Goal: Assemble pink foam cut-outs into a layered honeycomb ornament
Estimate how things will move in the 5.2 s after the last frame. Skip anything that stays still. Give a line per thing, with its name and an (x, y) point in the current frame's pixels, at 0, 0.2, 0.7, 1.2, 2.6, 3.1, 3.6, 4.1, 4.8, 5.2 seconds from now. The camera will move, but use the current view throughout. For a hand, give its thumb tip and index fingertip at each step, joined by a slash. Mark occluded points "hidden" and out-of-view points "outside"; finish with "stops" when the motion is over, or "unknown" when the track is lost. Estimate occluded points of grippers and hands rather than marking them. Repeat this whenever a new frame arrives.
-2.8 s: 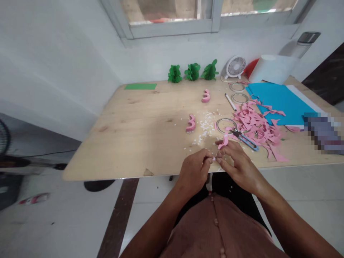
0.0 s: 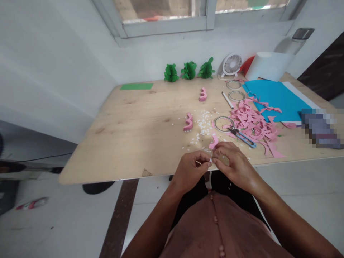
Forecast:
pink foam cut-out ornament: (214, 145) (214, 145) (213, 146) (211, 147) (217, 148) (214, 151) (214, 149) (214, 149) (210, 148) (206, 148)
left hand: (209, 164)/(212, 164) (209, 164)/(212, 165) (207, 165)/(211, 167) (206, 165)/(210, 167) (213, 160)/(213, 165) (210, 163)/(210, 168) (212, 162)/(211, 165) (213, 160)/(211, 164) (207, 147)/(207, 149) (204, 144)/(204, 147)
right hand: (215, 159)/(215, 161) (215, 159)/(213, 161) (214, 161)/(211, 163) (214, 160)/(211, 163) (214, 160)/(215, 166) (216, 153)/(216, 164) (217, 153)/(216, 163) (217, 151)/(215, 160) (213, 151)/(208, 159) (209, 150)/(206, 159)

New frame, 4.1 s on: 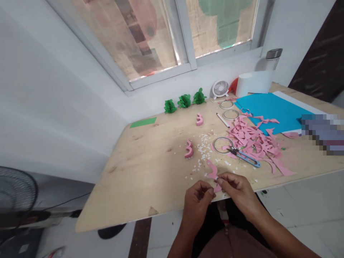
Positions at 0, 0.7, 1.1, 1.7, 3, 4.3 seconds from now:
pink foam cut-out ornament: (214, 176) (209, 176) (207, 176) (206, 178) stops
left hand: (214, 189)/(214, 194) (205, 175)/(207, 177) (202, 173)/(203, 176) (201, 175)/(201, 181) (208, 182)/(214, 177) (207, 173)/(209, 173)
right hand: (217, 178)/(217, 188) (212, 178)/(210, 188) (209, 178)/(209, 188) (206, 174)/(206, 183) (207, 172)/(209, 186) (208, 175)/(213, 184)

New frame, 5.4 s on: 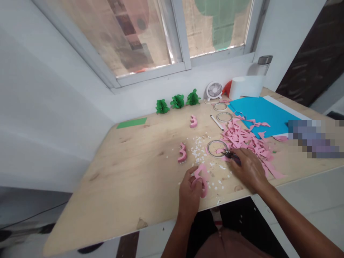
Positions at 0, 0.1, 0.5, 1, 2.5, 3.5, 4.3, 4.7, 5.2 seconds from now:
pink foam cut-out ornament: (202, 179) (206, 186) (213, 190) stops
blue-handled thread snips: (233, 158) (233, 158) (234, 157) (237, 149) (239, 160) (234, 158) (240, 154) (237, 157) (240, 159)
thin roll of white tape: (217, 148) (217, 148) (217, 148) (218, 148) (218, 154) (221, 164) (218, 155) (219, 156) (215, 149)
left hand: (202, 180)/(199, 169) (201, 179)/(202, 172) (196, 175)/(199, 170) (217, 160)/(220, 159) (212, 165)/(214, 166) (220, 163)/(223, 159) (220, 158)/(222, 153) (221, 160)/(223, 154) (214, 151)/(219, 146)
right hand: (230, 158)/(230, 153) (229, 158)/(230, 152) (232, 158)/(230, 152) (234, 153)/(235, 145) (234, 155)/(229, 150) (230, 161)/(226, 153) (236, 159)/(234, 149) (232, 161)/(230, 152) (236, 161)/(236, 149)

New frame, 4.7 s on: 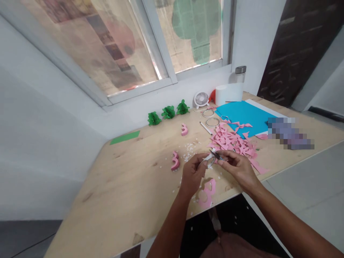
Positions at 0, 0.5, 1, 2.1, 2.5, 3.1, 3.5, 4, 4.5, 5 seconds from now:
pink foam cut-out ornament: (207, 193) (207, 193) (207, 193) (210, 190) (204, 191) (210, 193) (211, 198) (211, 197) (204, 186) (205, 189)
blue-handled thread snips: (220, 157) (224, 159) (221, 162) (222, 172) (219, 170) (214, 167) (205, 168) stops
thin roll of white tape: (209, 159) (205, 153) (201, 157) stops
left hand: (207, 162)/(209, 156) (203, 155)/(208, 150) (205, 158)/(209, 154) (203, 191)/(203, 175) (198, 192)/(192, 175) (205, 192)/(201, 179) (208, 196)/(206, 183) (207, 196)/(205, 182) (198, 189)/(191, 172) (203, 187)/(203, 178)
right hand: (217, 162)/(216, 153) (221, 161)/(220, 150) (222, 166)/(218, 151) (223, 175)/(219, 160) (221, 171)/(216, 158) (216, 168)/(211, 165) (206, 178)/(207, 183) (205, 181)/(209, 184) (213, 176)/(214, 176) (206, 184)/(207, 185)

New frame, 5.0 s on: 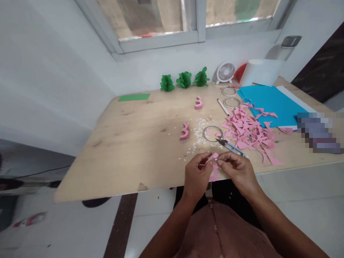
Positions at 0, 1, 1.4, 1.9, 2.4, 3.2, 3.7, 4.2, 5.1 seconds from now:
pink foam cut-out ornament: (213, 166) (214, 172) (213, 172) (211, 172) (212, 174) (209, 171) (208, 171) (208, 171) (203, 160)
left hand: (212, 163)/(214, 155) (215, 164)/(217, 163) (213, 164)/(217, 165) (214, 164)/(215, 167) (215, 163)/(214, 169) (210, 165)/(210, 170) (211, 165)/(210, 169) (211, 165)/(210, 169) (206, 157)/(205, 157)
right hand: (217, 161)/(217, 163) (217, 161)/(218, 165) (217, 162)/(218, 166) (217, 162)/(218, 161) (216, 163)/(218, 168) (229, 141)/(226, 140) (227, 139)/(226, 143) (229, 138)/(226, 139) (213, 177)/(210, 179)

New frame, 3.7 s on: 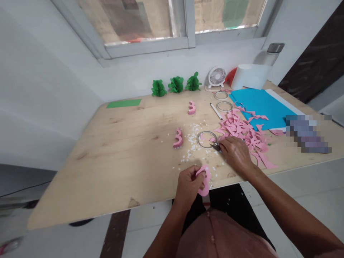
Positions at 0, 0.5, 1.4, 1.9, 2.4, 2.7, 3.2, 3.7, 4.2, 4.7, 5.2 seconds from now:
pink foam cut-out ornament: (204, 180) (204, 180) (199, 169) (203, 167) (202, 167) (200, 168) (202, 171) (203, 172) (203, 172) (203, 171) (203, 169)
left hand: (206, 173)/(206, 178) (207, 174)/(206, 177) (201, 166)/(201, 166) (202, 164)/(205, 162) (206, 174)/(204, 167) (206, 171)/(206, 176) (207, 173)/(207, 180) (210, 175)/(209, 180) (207, 174)/(207, 181) (208, 175)/(207, 181) (206, 172)/(206, 181)
right hand: (221, 144)/(221, 148) (224, 143)/(221, 144) (210, 186)/(206, 189) (209, 177)/(207, 179) (208, 176)/(205, 179) (208, 178)/(205, 179) (214, 171)/(207, 169) (212, 174)/(209, 173) (215, 177)/(208, 178) (215, 178)/(209, 179) (222, 172)/(216, 172)

